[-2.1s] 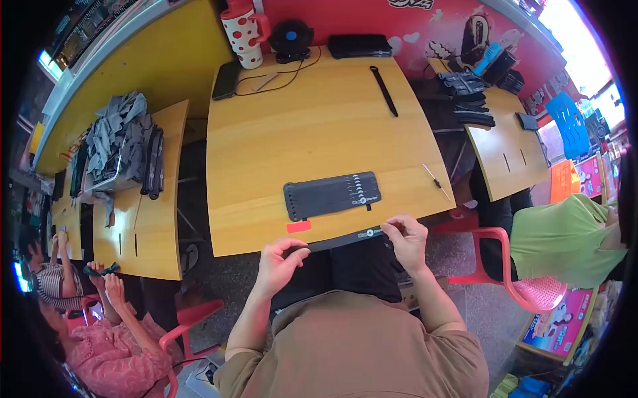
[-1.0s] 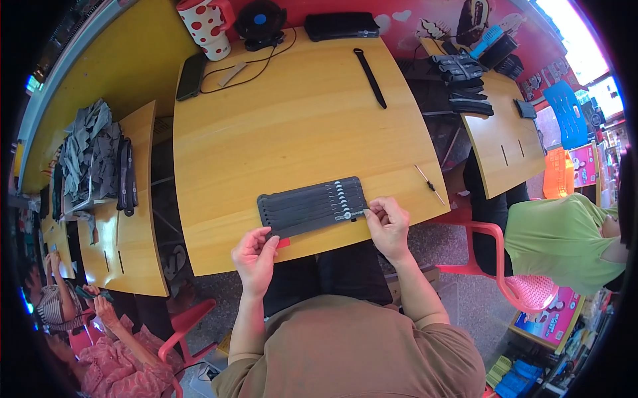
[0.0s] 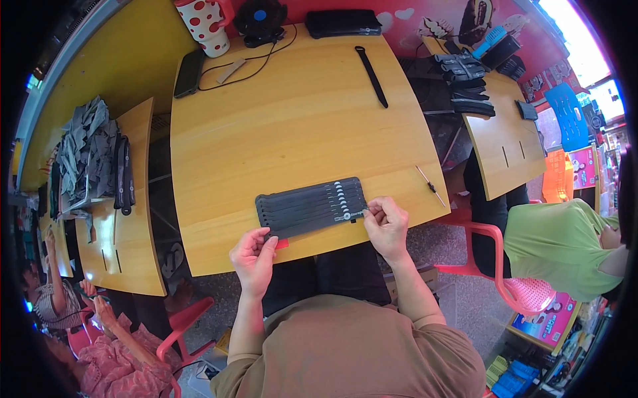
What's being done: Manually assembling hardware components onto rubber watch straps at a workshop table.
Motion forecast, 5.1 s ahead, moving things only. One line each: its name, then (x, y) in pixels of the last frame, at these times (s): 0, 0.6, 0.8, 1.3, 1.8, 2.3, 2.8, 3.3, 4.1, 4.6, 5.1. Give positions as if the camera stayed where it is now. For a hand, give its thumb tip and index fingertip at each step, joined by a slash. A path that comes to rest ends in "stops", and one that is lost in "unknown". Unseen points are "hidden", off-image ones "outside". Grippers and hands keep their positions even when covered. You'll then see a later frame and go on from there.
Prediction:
left hand: (274, 239)/(269, 230) (275, 239)/(270, 231) (275, 238)/(269, 230) (281, 235)/(271, 224) (280, 232)/(265, 220) (277, 233)/(263, 219) (270, 234)/(261, 222) (330, 260)/(300, 222) (292, 258)/(254, 224) (296, 260)/(267, 226) (295, 255)/(266, 224)
right hand: (367, 211)/(371, 207) (366, 211)/(370, 206) (365, 209)/(369, 205) (370, 206)/(374, 203) (372, 206)/(375, 203) (373, 207)/(375, 202) (372, 204)/(375, 202) (336, 233)/(338, 218) (355, 233)/(373, 202) (371, 167)/(381, 141) (387, 104)/(389, 100)

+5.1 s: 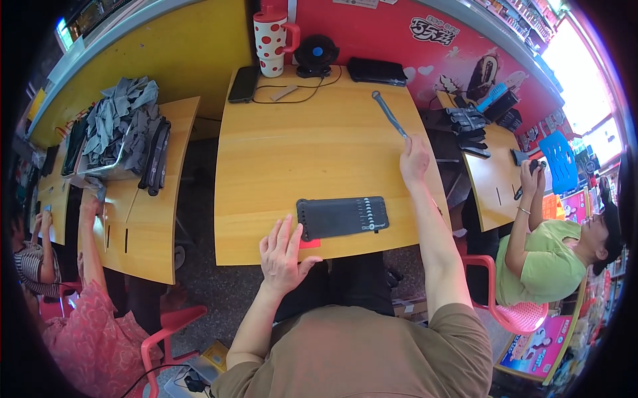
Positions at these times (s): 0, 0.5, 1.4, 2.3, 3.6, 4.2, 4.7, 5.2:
dark strap with white logo: (392, 117) (348, 274) (347, 241) (344, 234) stops
left hand: (322, 257)/(298, 227) (316, 274)/(315, 266) (306, 249)/(303, 240) (303, 244)/(300, 238) stops
right hand: (406, 144)/(408, 141) (380, 278)/(381, 272) (386, 238)/(388, 232) (382, 231)/(385, 228) (382, 230)/(385, 226) stops

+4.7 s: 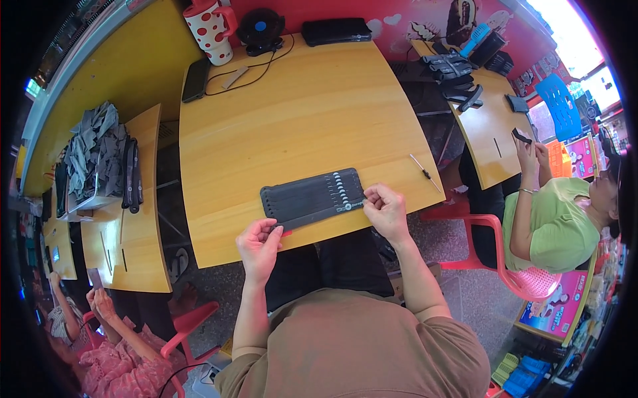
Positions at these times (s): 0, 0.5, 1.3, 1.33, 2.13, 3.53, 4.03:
right hand: (367, 201)/(366, 196) (370, 200)/(369, 196) (371, 200)/(371, 196) (371, 200)/(371, 196) (369, 197)/(369, 194) (366, 158)/(374, 136) (364, 155)/(372, 140)

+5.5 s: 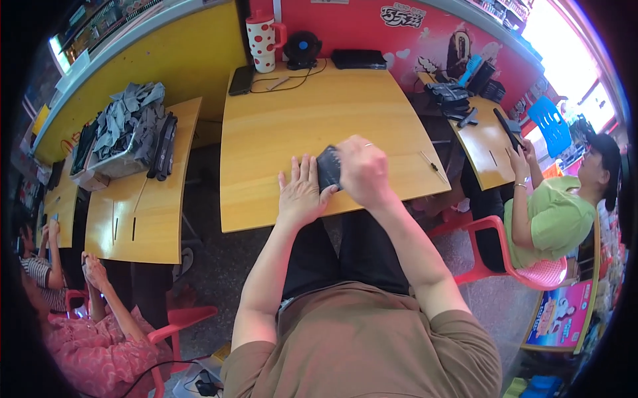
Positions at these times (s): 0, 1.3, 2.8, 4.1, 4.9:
flat row of overlapping dark straps: (331, 168) (343, 146) (350, 138) (350, 138) (344, 137)
left hand: (337, 193)/(310, 162) (343, 146)/(328, 123) (345, 141)/(331, 122) (327, 133)/(316, 128) (310, 146)/(307, 143)
right hand: (347, 150)/(348, 149) (366, 133)/(371, 123) (407, 153)/(409, 154) (403, 151)/(407, 153) (374, 151)/(381, 132)

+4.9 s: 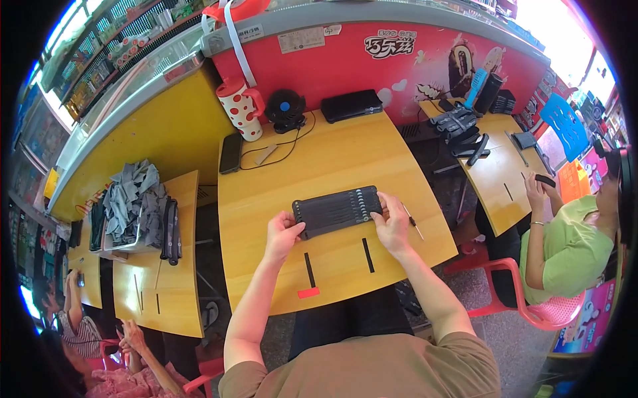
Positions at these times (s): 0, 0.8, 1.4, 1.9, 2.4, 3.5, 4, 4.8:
flat row of overlapping dark straps: (337, 211) (356, 103) (349, 103) (349, 106) (349, 107) (352, 102) stops
left hand: (304, 222)/(301, 218) (331, 109)/(331, 108) (325, 106)/(314, 101) (326, 109)/(316, 105) (327, 110)/(323, 104) (267, 291)/(259, 284) (187, 229)/(158, 216) (178, 233)/(177, 221)
right hand: (373, 216)/(378, 195) (390, 97)/(392, 88) (377, 95)/(379, 90) (377, 99)/(379, 93) (377, 104)/(378, 101) (369, 254)/(367, 249) stops

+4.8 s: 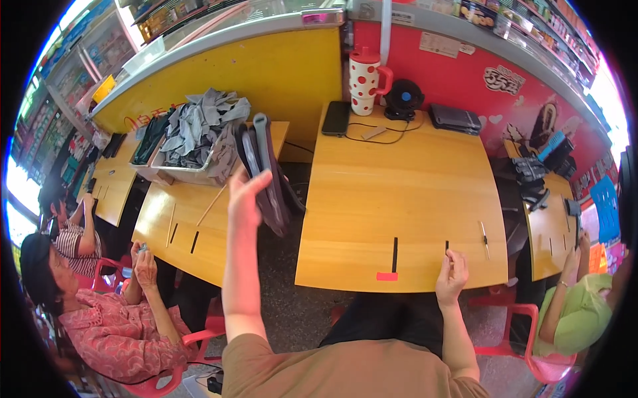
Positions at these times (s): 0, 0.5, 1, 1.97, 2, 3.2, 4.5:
small screwdriver: (484, 240) (484, 240) (484, 240) (484, 240) (484, 240) (484, 240) (442, 308)
bundle of black and grey straps: (265, 174) (361, 269) (374, 298) (245, 180) (240, 180) (278, 207) (278, 207)
slim stack of black straps: hidden (383, 276) (388, 305) (422, 279) (419, 278) (416, 306) (416, 320)
left hand: (270, 175)/(269, 162) (376, 282)/(366, 247) (366, 317)/(377, 286) (251, 186)/(236, 168) (253, 187)/(237, 171) (422, 291)/(426, 291) (426, 297)/(435, 302)
right hand: (446, 257)/(447, 251) (375, 291)/(385, 270) (392, 314)/(394, 298) (428, 301)/(427, 289) (425, 302)/(424, 290) (414, 331)/(410, 318) (442, 312)/(444, 310)

